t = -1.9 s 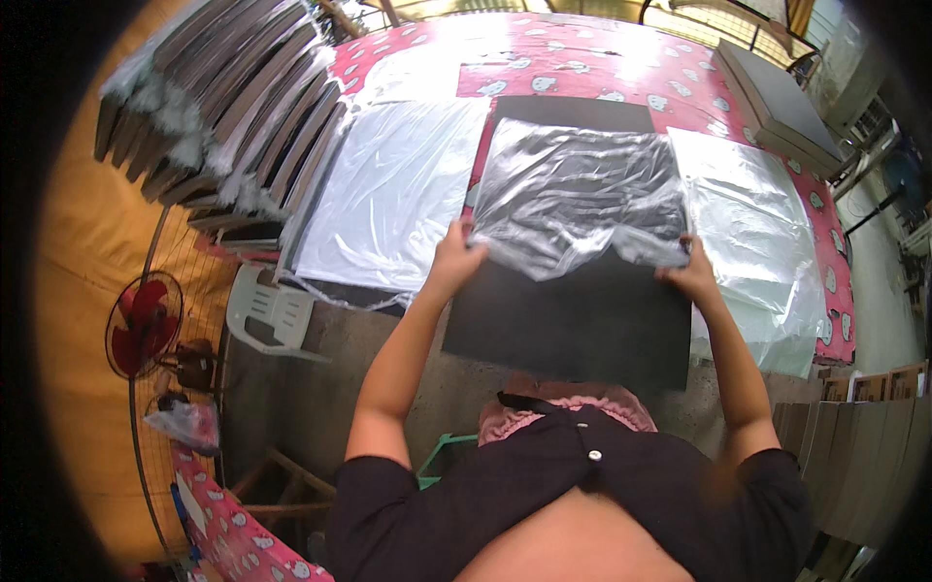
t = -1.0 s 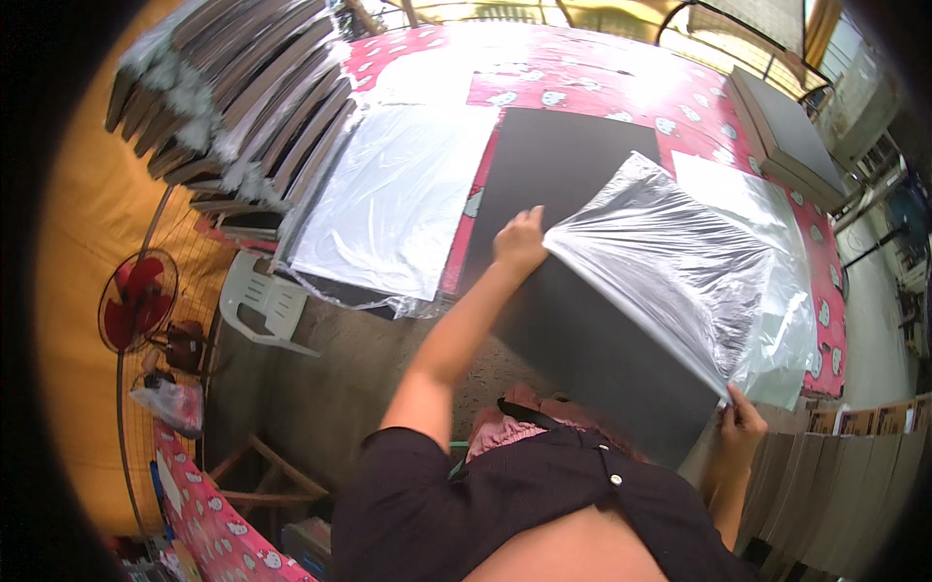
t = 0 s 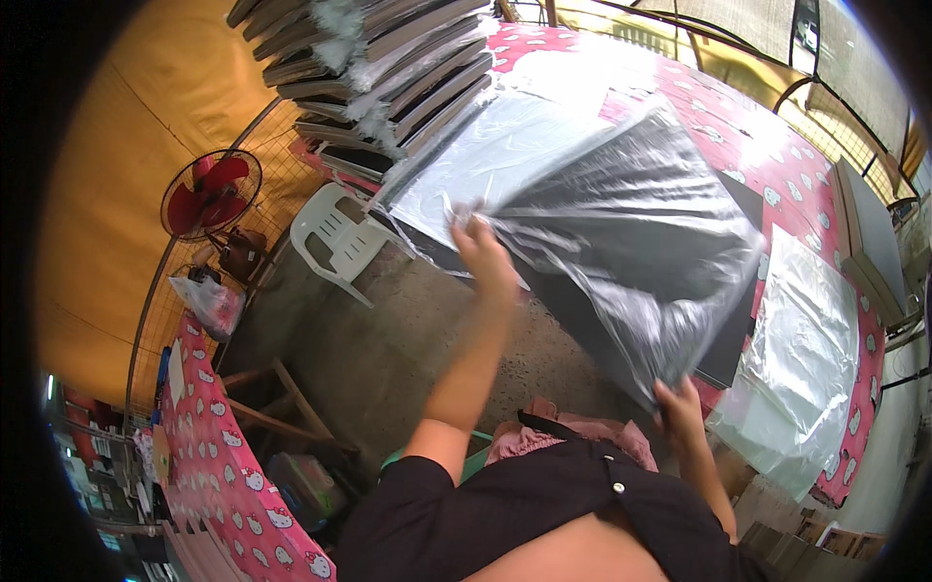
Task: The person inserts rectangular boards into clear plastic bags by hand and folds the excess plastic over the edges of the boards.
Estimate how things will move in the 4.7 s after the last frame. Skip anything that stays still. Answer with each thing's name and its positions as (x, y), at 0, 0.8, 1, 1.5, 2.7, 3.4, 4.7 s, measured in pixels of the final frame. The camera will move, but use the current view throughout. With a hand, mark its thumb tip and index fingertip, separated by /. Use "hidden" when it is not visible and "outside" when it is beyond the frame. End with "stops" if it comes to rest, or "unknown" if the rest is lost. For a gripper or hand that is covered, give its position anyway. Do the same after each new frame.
black rectangular board: (638, 247) (506, 191) (496, 179) stops
clear plastic bag: (638, 244) (506, 191) (496, 179) stops
clear plastic bag: (794, 356) (794, 356) (794, 356) (819, 368) (885, 348) (666, 318) (580, 316)
left hand: (486, 215)/(476, 206) (466, 253)/(441, 267) (491, 248)/(455, 244) (675, 291)/(660, 264) (839, 378)/(860, 302) (592, 238)/(580, 215) (532, 258)/(550, 268)
right hand: (657, 383)/(664, 368) (674, 339)/(679, 334) (763, 414)/(769, 416) (808, 395)/(802, 394) (844, 371)/(841, 349) (722, 287)/(733, 256) (644, 252)/(641, 248)

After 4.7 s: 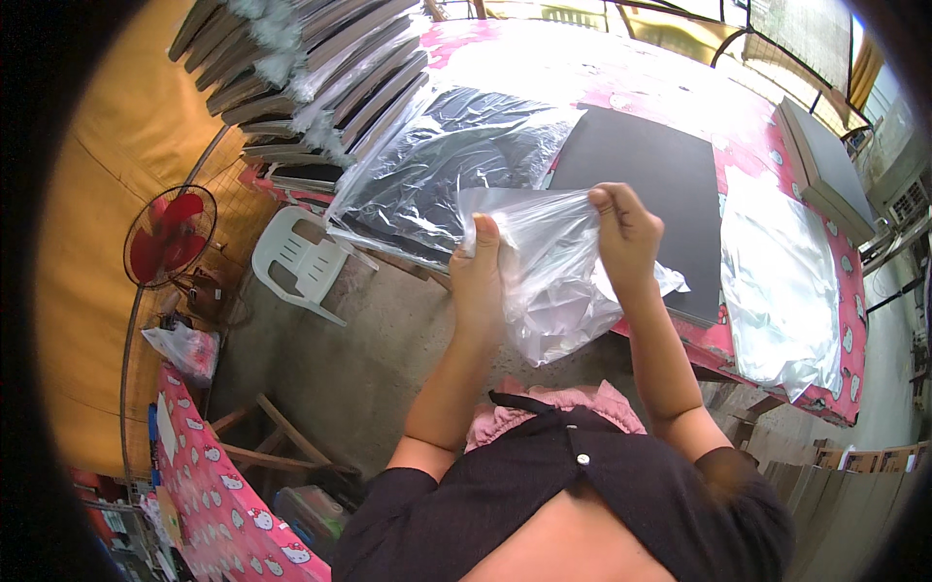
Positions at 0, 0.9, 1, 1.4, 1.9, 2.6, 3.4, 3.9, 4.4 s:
clear plastic bag: (550, 269) (299, 328) (298, 332) (310, 357) (446, 290) (551, 301) (605, 333) (622, 320) (620, 308)
left hand: (493, 221)/(511, 229) (223, 321)/(216, 321) (243, 321)/(234, 315) (262, 349)/(260, 337) (385, 263)/(396, 277) (340, 268)/(393, 227) (491, 280)/(522, 273) (500, 296)/(519, 307) (507, 244)/(513, 259)
right hand: (600, 197)/(597, 194) (710, 277)/(732, 232) (568, 208)/(584, 189) (465, 174)/(491, 143) (471, 208)/(459, 205) (627, 301)/(591, 291) (714, 328)/(701, 324) (698, 382)/(689, 369) (711, 367)/(707, 351)

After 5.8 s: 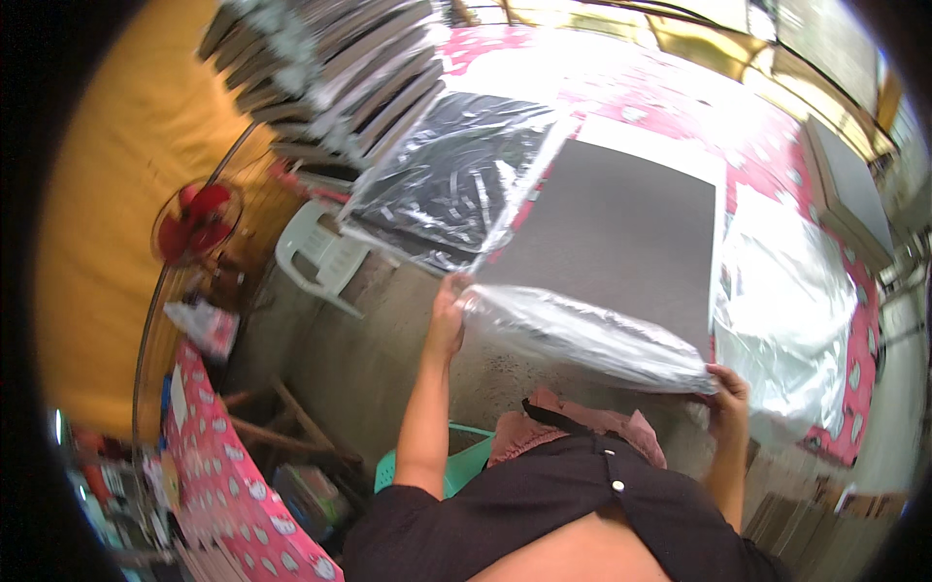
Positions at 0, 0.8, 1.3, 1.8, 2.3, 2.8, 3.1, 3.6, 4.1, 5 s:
black and white board: (612, 250) (611, 171) (660, 82) (662, 67) (664, 113) (612, 311) (623, 307) (664, 321) (614, 281) (463, 167)
clear plastic bag: (585, 338) (615, 112) (671, 25) (679, 14) (674, 85) (628, 251) (634, 272) (665, 318) (614, 280) (463, 167)
left hand: (472, 296)/(473, 279) (453, 88)/(459, 85) outside/(497, 2) (536, 17)/(505, 2) (546, 96)/(540, 91) (537, 268)/(529, 229) (500, 302)/(501, 270) (500, 319)/(500, 311) (507, 263)/(496, 251) (485, 225)/(466, 203)
right hand: (714, 379)/(713, 363) (760, 135)/(752, 134) (814, 68)/(812, 60) (816, 109)/(813, 97) (780, 157)/(789, 150) (693, 337)/(713, 297) (722, 378)/(726, 354) (687, 458)/(688, 431) (675, 462)/(677, 454) (756, 386)/(777, 367)

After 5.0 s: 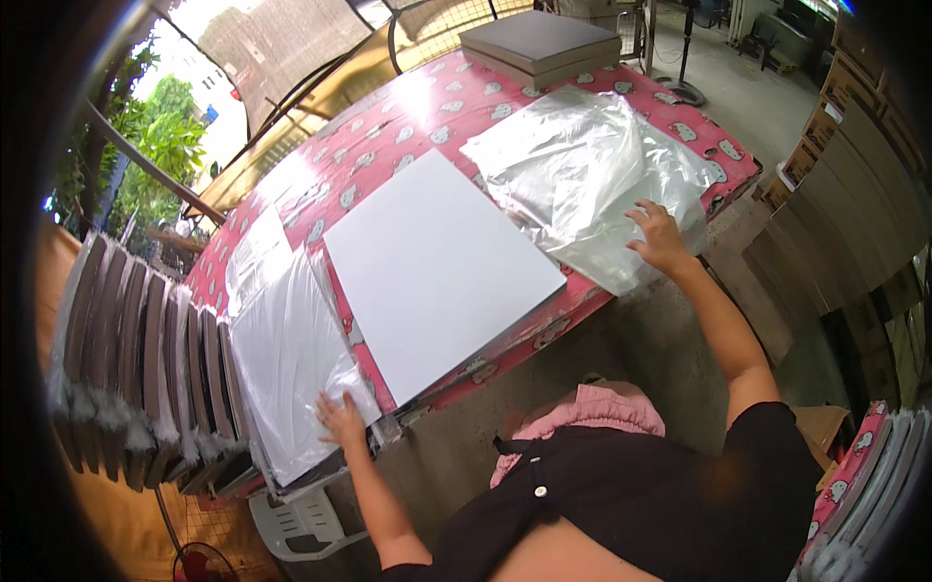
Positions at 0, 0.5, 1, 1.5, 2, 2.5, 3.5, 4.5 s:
clear plastic bag: (571, 167) (594, 150) (671, 125) (666, 115) (560, 219) (430, 506) outside outside
left hand: (351, 391)/(325, 391) (471, 285)/(433, 262) (504, 188)/(505, 187) (514, 207)/(510, 193) (357, 299)/(334, 293) (413, 481)/(407, 476) outside outside
right hand: (633, 244)/(629, 215) (570, 188)/(577, 176) (671, 66)/(663, 58) (682, 73)/(669, 60) (557, 109)/(541, 102) (432, 300)/(424, 293) (390, 359)/(389, 363) (463, 519)/(452, 513)

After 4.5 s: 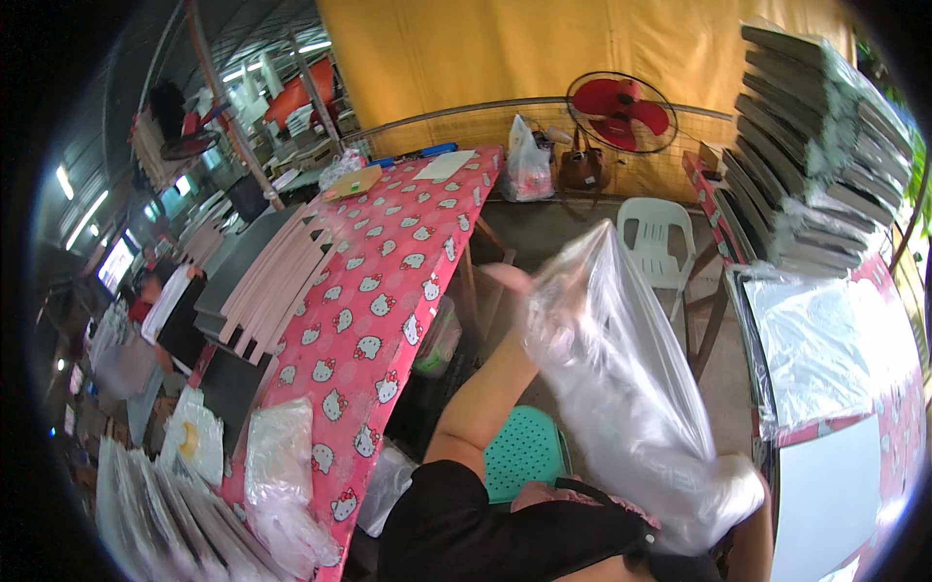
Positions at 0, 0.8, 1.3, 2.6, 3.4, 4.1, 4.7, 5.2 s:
black and white board: (826, 495) (826, 495) (826, 495) (774, 514) (895, 472) hidden (907, 439) (804, 520)
clear plastic bag: (633, 386) (734, 513) (747, 574) (705, 542) hidden hidden hidden (850, 496)
left hand: (605, 340)/(626, 325) (747, 438)/(745, 455) (814, 469)/(806, 483) (737, 459)/(731, 458) (919, 274)/(924, 287) (907, 344)/(905, 338) (881, 380)/(880, 370) (836, 449)/(848, 409)
right hand: (712, 471)/(716, 461) outside outside outside unknown

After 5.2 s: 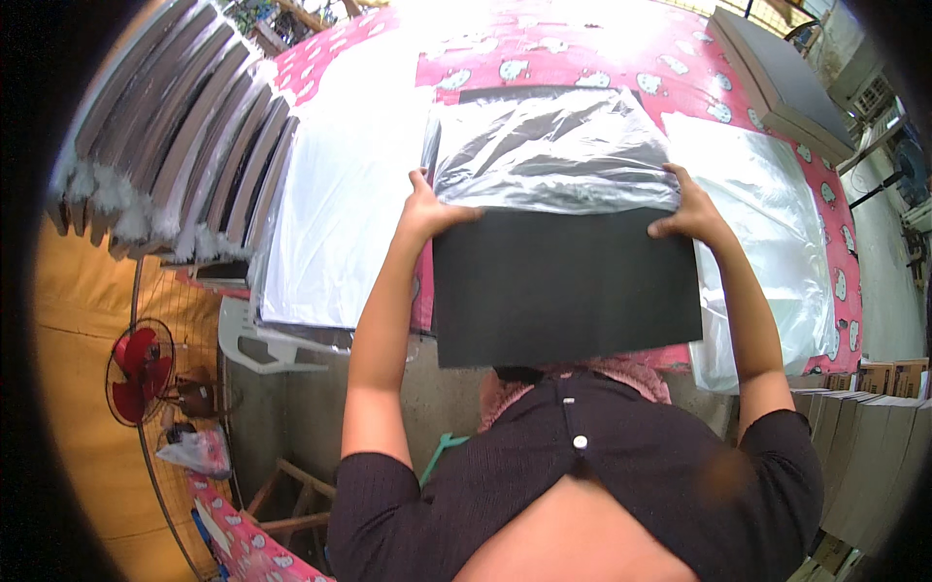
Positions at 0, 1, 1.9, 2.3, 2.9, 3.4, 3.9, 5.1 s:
black and white board: (562, 233) (528, 254) (347, 226) (333, 214) (349, 216) stops
clear plastic bag: (553, 153) (529, 238) (353, 225) (335, 214) (349, 216) stops
clear plastic bag: (765, 240) (765, 240) (765, 240) (765, 240) (765, 240) (758, 249) (758, 273) (719, 260)
left hand: (466, 204)/(418, 172) (423, 332)/(399, 290) (242, 313)/(244, 302) (291, 297)/(269, 280) (387, 295)/(366, 262) (704, 375)/(736, 327) (749, 253)/(743, 233) (501, 189)/(534, 188)
right hand: (656, 218)/(670, 164) (680, 353)/(689, 317) (488, 351)/(491, 317) (396, 328)/(409, 314) (693, 358)/(701, 354) (788, 323)/(787, 322) (798, 309)/(809, 284) (851, 320)/(853, 317)

